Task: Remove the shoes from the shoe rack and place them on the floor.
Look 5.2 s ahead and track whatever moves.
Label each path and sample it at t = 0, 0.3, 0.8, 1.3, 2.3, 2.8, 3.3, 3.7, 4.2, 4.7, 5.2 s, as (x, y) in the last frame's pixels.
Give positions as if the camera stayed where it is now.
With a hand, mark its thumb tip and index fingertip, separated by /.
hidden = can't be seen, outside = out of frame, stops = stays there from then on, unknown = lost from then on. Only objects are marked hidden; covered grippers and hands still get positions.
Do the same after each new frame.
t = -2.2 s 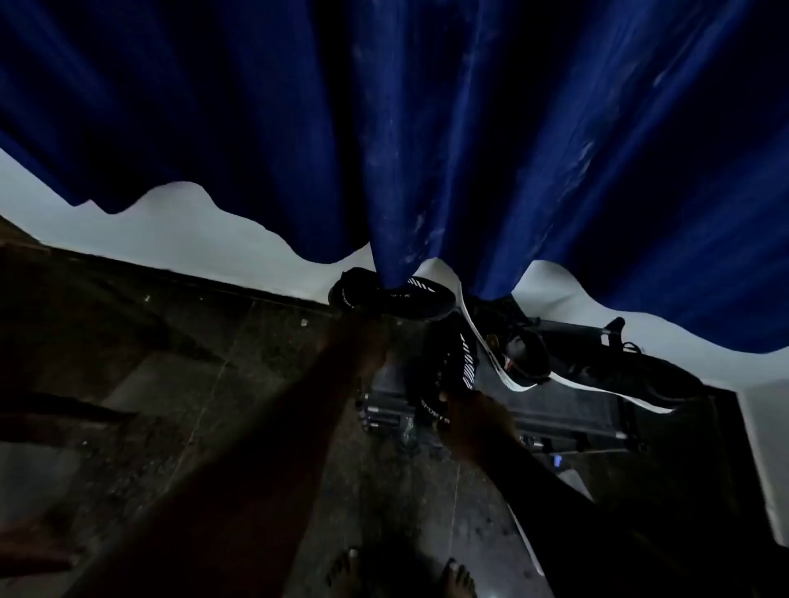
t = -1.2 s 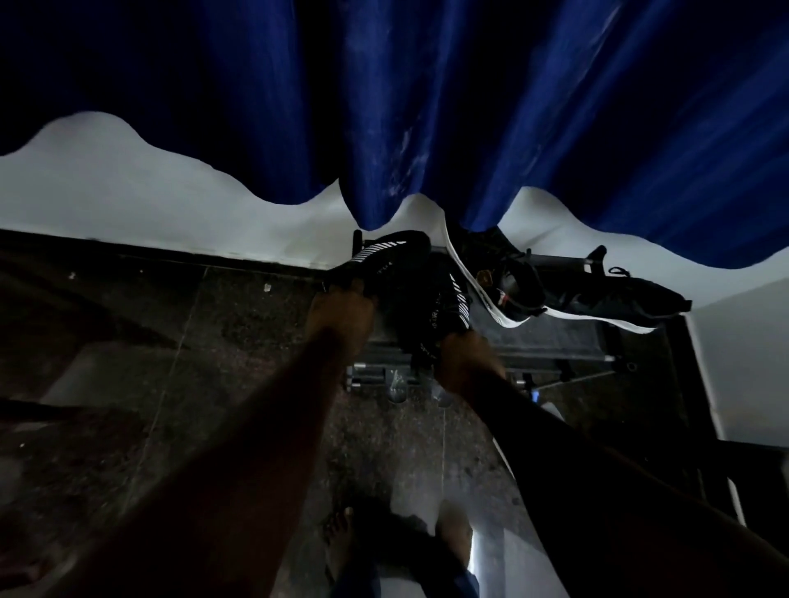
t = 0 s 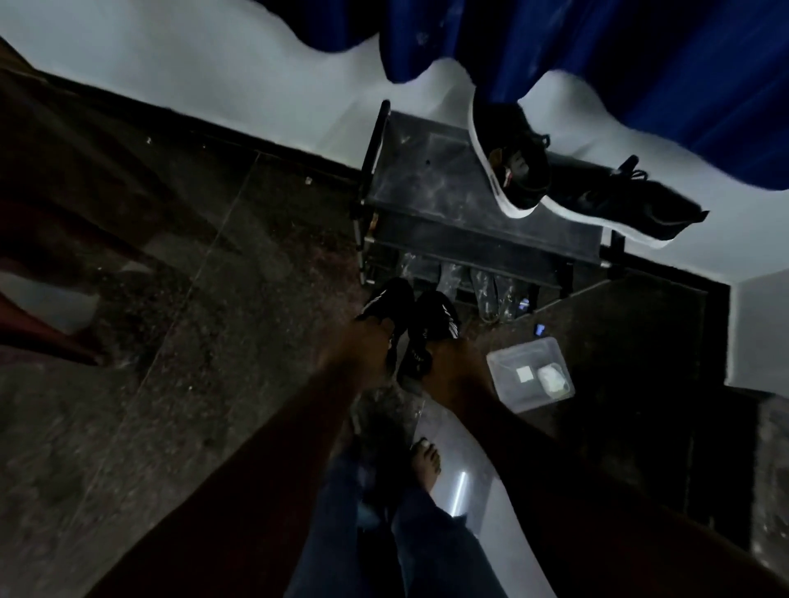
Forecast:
black sneaker with white stripes: (387, 306) (376, 328) (372, 325) (365, 324) stops
black sneaker with white stripes: (434, 323) (408, 341) (396, 328) (391, 327) (398, 334) stops
black sneaker with white sole: (509, 158) (509, 158) (509, 158) (509, 158) (509, 158) (509, 158) (504, 145) (500, 153) (523, 170) (508, 225) (464, 319)
black sneaker with white sole: (623, 203) (623, 203) (623, 203) (623, 203) (623, 203) (623, 203) (605, 204) (598, 209) (593, 213) (567, 279) (514, 356)
left hand: (394, 335)/(380, 335) (368, 348)/(367, 346) (367, 351)/(368, 344) (363, 354)/(366, 351) (423, 264)/(422, 257) (484, 201)/(488, 189) (555, 196)/(545, 181) (540, 207)/(531, 194) (536, 211)/(530, 201) (499, 278)/(503, 270) (464, 371)/(457, 360)
right hand: (419, 366)/(422, 360) (398, 371)/(402, 365) (393, 361)/(392, 357) (381, 365)/(386, 364) (441, 278)/(444, 278) (525, 207)/(533, 201) (661, 231)/(663, 218) (651, 241)/(649, 234) (633, 249)/(634, 245) (577, 326)/(578, 331) (512, 401)/(520, 397)

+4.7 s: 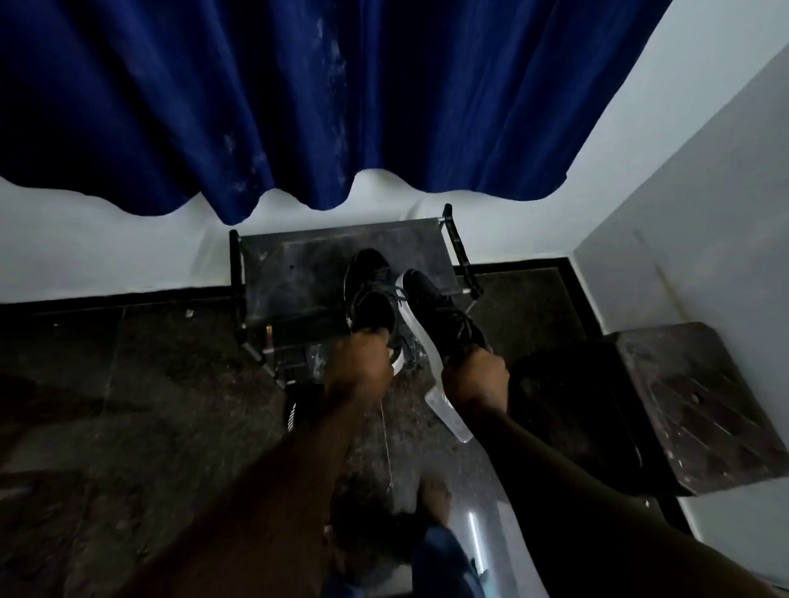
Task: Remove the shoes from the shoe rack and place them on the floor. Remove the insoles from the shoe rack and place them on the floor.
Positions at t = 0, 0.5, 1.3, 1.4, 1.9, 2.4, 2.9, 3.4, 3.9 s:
black sneaker with white sole: (372, 300) (374, 389) (380, 429) (383, 432) (374, 414) (373, 403) (373, 402) (374, 415) (374, 415)
black sneaker with white sole: (438, 323) (430, 403) (423, 432) (424, 433) (407, 411) (405, 401) (403, 403) (406, 418) (406, 418)
left hand: (381, 350)/(383, 341) (391, 445)/(382, 437) (391, 466)/(390, 457) (393, 465)/(390, 458) (381, 445)/(382, 439) (379, 454)/(378, 450) (381, 449)/(384, 439) (370, 443)/(367, 432) (330, 418)/(330, 402)
right hand: (458, 362)/(463, 364) (442, 450)/(449, 441) (422, 462)/(431, 451) (417, 452)/(425, 447) (407, 438)/(411, 435) (403, 440)/(405, 436) (398, 449)/(403, 440) (382, 440)/(386, 438) (348, 414)/(350, 406)

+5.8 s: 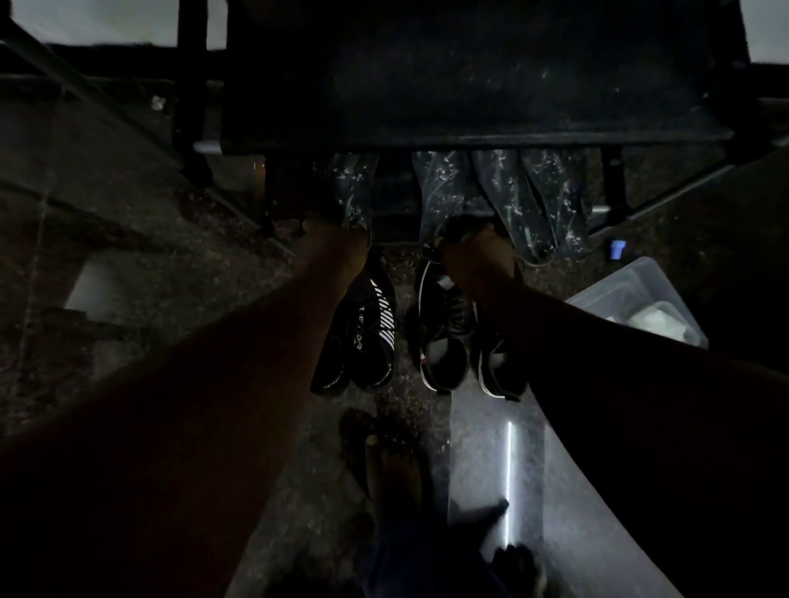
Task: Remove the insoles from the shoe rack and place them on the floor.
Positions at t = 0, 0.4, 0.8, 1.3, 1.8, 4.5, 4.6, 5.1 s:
gray insole: (354, 191) (366, 242) (380, 304) (403, 404) (405, 494) (374, 463) (377, 459) (383, 454)
gray insole: (440, 197) (441, 183) (436, 232) (466, 432) (455, 501) (410, 455) (411, 457) (416, 459)
right hand: (440, 235)/(472, 236) (435, 219)/(451, 233) (448, 250)/(450, 267) (479, 448)/(483, 440) (458, 508)/(472, 512) (432, 466)/(434, 458) (430, 466)/(431, 460) (434, 471)/(433, 468)

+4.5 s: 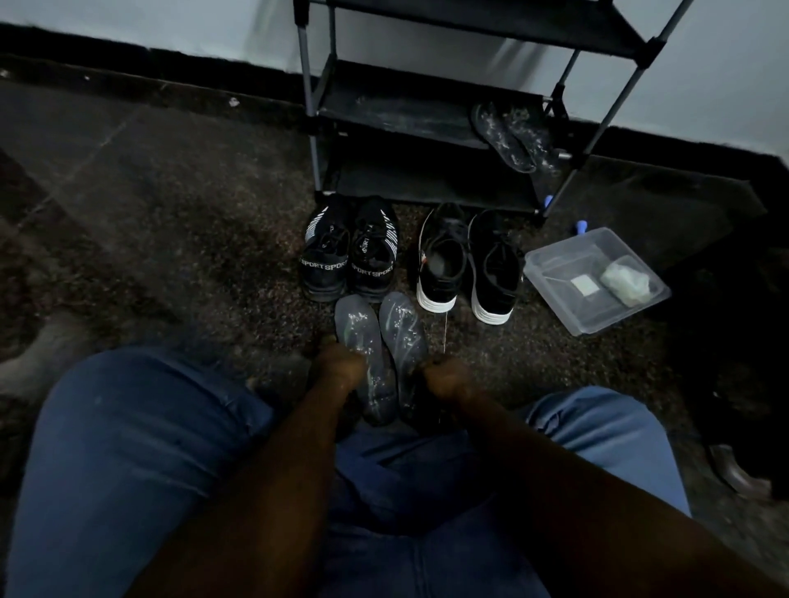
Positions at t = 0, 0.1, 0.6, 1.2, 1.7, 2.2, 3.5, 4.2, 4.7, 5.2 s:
gray insole: (501, 137) (501, 137) (501, 137) (501, 137) (501, 137) (501, 137) (501, 137) (496, 145) (482, 209) (464, 288)
gray insole: (533, 138) (533, 138) (533, 138) (533, 138) (533, 138) (533, 138) (533, 138) (534, 144) (517, 219) (487, 269)
left hand: (359, 359)/(338, 344) (361, 359)/(340, 344) (373, 357)/(355, 329) (366, 358)/(363, 346) (361, 362)/(348, 337) (388, 359)/(392, 324) (499, 214)/(500, 201) (533, 178)/(526, 167) (487, 252)/(498, 242) (460, 339)/(475, 330)
right hand: (426, 366)/(427, 372) (425, 366)/(424, 372) (429, 370)/(427, 371) (422, 373)/(424, 368) (419, 373)/(420, 372) (419, 363)/(419, 363) (527, 207)/(529, 208) (547, 179)/(548, 177) (527, 271)/(525, 265) (503, 336)/(506, 327)

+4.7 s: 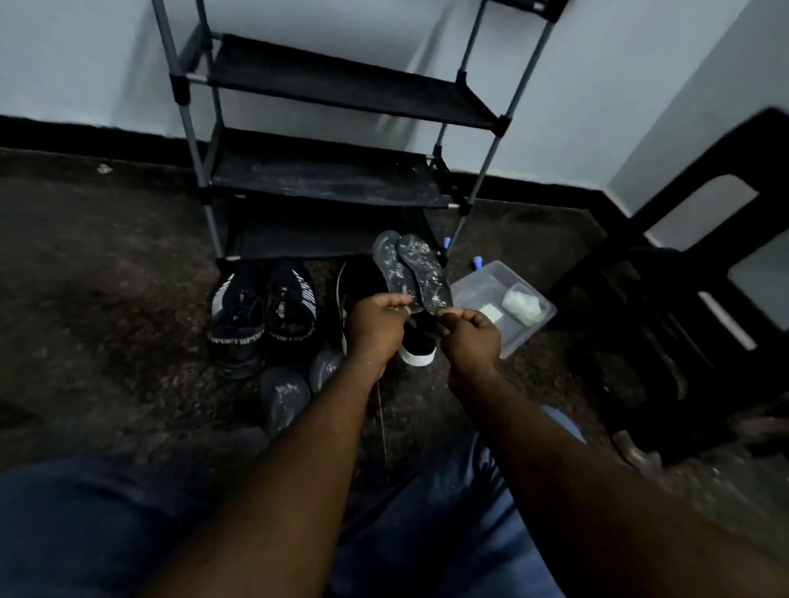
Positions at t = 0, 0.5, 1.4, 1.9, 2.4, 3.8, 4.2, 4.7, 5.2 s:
gray insole: (285, 397) (285, 397) (285, 397) (285, 397) (285, 397) (301, 429) (325, 428) (371, 421) (377, 412)
gray insole: (392, 265) (386, 349) (426, 412) (437, 406) (444, 404) (447, 417) stops
gray insole: (425, 273) (406, 326) (472, 415) (475, 395) (481, 394) (482, 412) stops
left hand: (404, 310)/(412, 300) (393, 401)/(405, 389) (410, 496)/(422, 484) (417, 467)/(433, 456) (431, 459)/(433, 450) (268, 424)/(266, 426) (303, 431)/(308, 411) (363, 428)/(373, 418) (373, 369)/(412, 390)
right hand: (442, 322)/(439, 318) (433, 390)/(434, 381) (482, 455)/(473, 452) (470, 435)/(462, 448) (471, 433)/(473, 438) (335, 439)/(344, 434) (328, 439)/(338, 437) (380, 430)/(381, 428) (385, 419)/(400, 412)

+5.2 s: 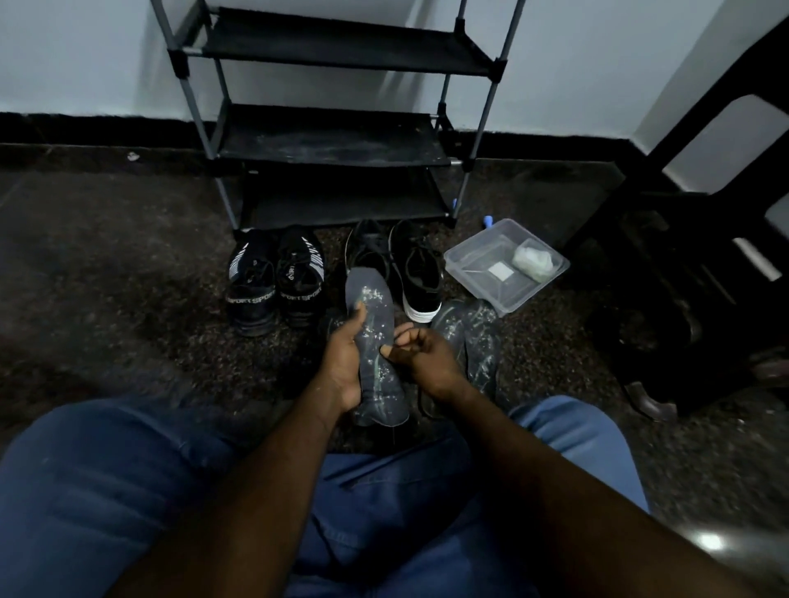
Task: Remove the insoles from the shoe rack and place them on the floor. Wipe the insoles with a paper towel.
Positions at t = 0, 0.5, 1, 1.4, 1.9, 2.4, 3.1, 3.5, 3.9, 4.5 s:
gray insole: (376, 348) (413, 300) (441, 280) (441, 285) (455, 273) (453, 275) (454, 272) (424, 289) (368, 320) (345, 339)
white paper towel: (533, 260) (533, 260) (533, 260) (533, 260) (527, 254) (523, 257) (522, 238) (472, 264) (414, 283) (397, 292)
left hand: (369, 306)/(407, 327) (401, 261)/(430, 280) (423, 236)/(460, 258) (420, 243)/(463, 261) (434, 232)/(481, 249) (435, 234)/(476, 252) (437, 226)/(476, 251) (400, 238)/(446, 262) (331, 271)/(393, 288) (345, 300)/(374, 309)
right hand: (383, 354)/(398, 348) (469, 280)/(476, 293) (478, 291)/(486, 290) (483, 276)/(496, 286) (528, 257)/(539, 250) (511, 262)/(532, 263) (521, 239)/(526, 239) (481, 265)/(475, 262) (424, 279)/(416, 278) (403, 293)/(403, 291)

